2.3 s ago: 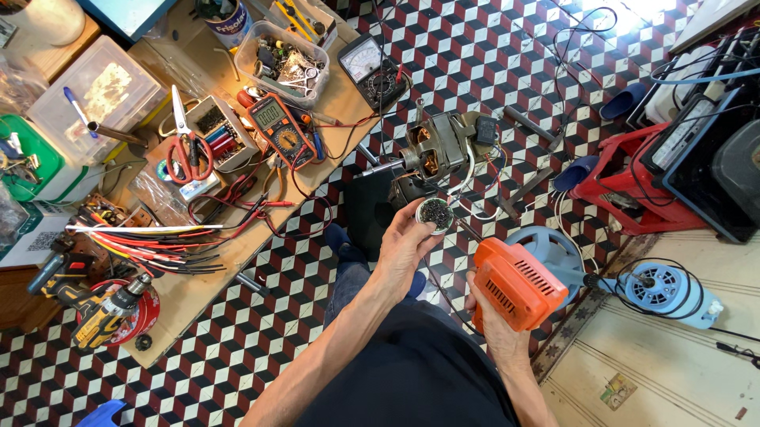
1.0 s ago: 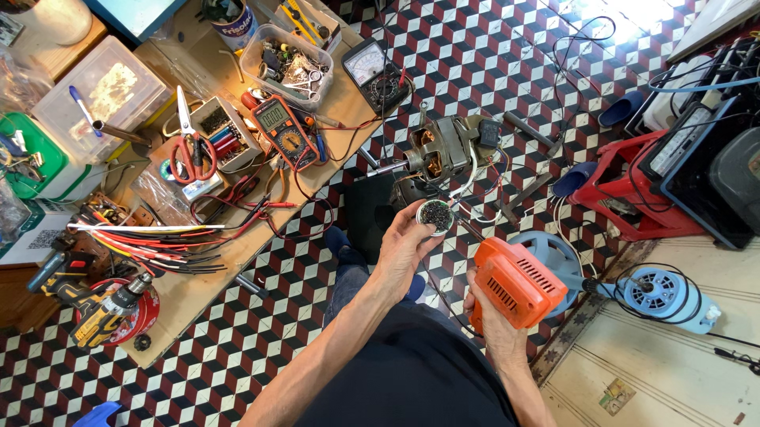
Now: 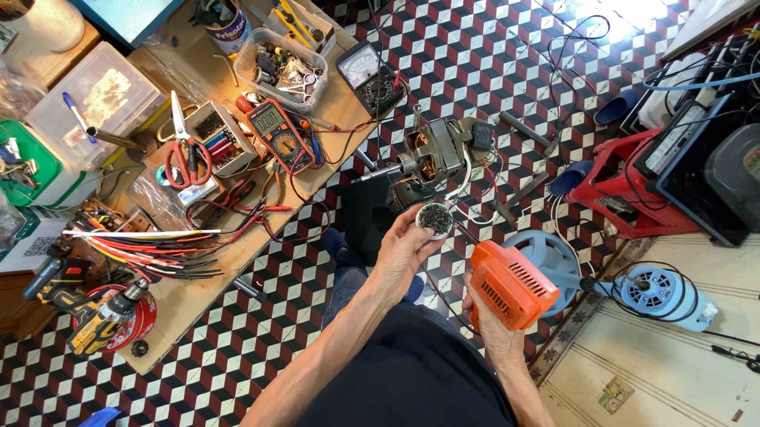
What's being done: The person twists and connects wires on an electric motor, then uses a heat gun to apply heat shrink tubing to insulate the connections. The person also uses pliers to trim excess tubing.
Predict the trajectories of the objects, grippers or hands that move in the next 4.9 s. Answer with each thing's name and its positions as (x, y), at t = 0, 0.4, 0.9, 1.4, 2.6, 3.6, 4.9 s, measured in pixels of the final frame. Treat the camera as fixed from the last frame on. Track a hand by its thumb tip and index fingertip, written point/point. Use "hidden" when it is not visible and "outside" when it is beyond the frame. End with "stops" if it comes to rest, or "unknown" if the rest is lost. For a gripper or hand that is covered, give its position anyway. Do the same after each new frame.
right hand: (467, 283)/(467, 283) (468, 287)/(493, 261) (466, 283)/(479, 267) (465, 283)/(478, 268) (466, 285)/(485, 264) stops

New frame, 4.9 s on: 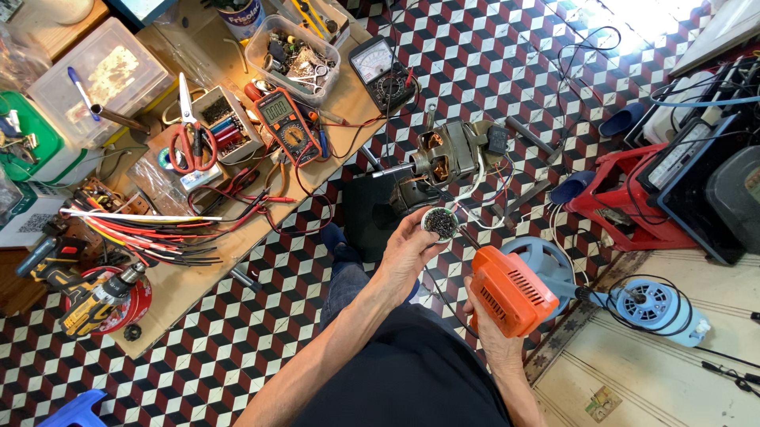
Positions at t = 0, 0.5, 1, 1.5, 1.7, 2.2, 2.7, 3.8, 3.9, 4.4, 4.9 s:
orange soldering gun: (511, 292) (512, 290) (501, 294) (442, 259) (388, 231) (340, 160) (292, 122) (294, 74) (303, 74) stops
small round white tin of flux: (439, 224) (438, 224) (427, 225) (293, 196) (237, 153) (238, 105) (122, 60) outside stops
left hand: (434, 235)/(431, 211) (433, 235)/(432, 211) (425, 238)/(423, 213) (303, 207)/(297, 192) (255, 168)/(249, 163) (257, 125)/(255, 118) (157, 85)/(159, 83) (248, 142)/(262, 144) (264, 122)/(280, 138) (363, 200)/(359, 229) (414, 236)/(421, 234)
right hand: (468, 286)/(490, 268) (468, 286)/(489, 266) (463, 294)/(479, 276) (400, 259)/(419, 232) (366, 241)/(384, 211) (328, 169)/(351, 149) (275, 131)/(294, 101) (293, 92)/(297, 64) (282, 134)/(296, 110) (455, 284)/(453, 283) (486, 227)/(483, 224)

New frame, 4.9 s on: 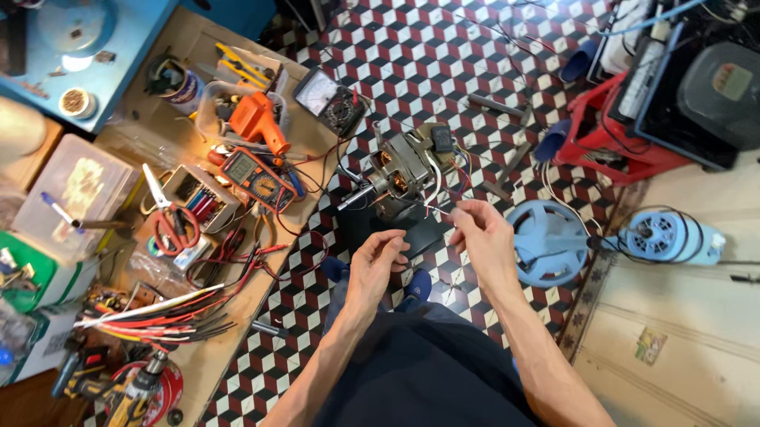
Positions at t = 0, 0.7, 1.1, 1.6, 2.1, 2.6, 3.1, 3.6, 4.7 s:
thin motor lead wires: (442, 211) (447, 205) (452, 206) (457, 204) (455, 202) (461, 198) (461, 200) (455, 201) (431, 204)
left hand: (396, 239)/(403, 235) (425, 229)/(429, 221) (445, 226)/(438, 211) (446, 215)/(443, 204) (444, 210)/(442, 201) (467, 205)/(462, 192) (453, 207)/(448, 203) (447, 211)/(443, 205) (417, 222)/(419, 211)
right hand: (459, 210)/(456, 208) (466, 193)/(464, 192) (476, 190)/(475, 190) (478, 193)/(476, 192) (476, 193)/(475, 193) (478, 191)/(477, 190) (482, 184)/(474, 186) (487, 182)/(479, 188) (448, 200)/(447, 200)

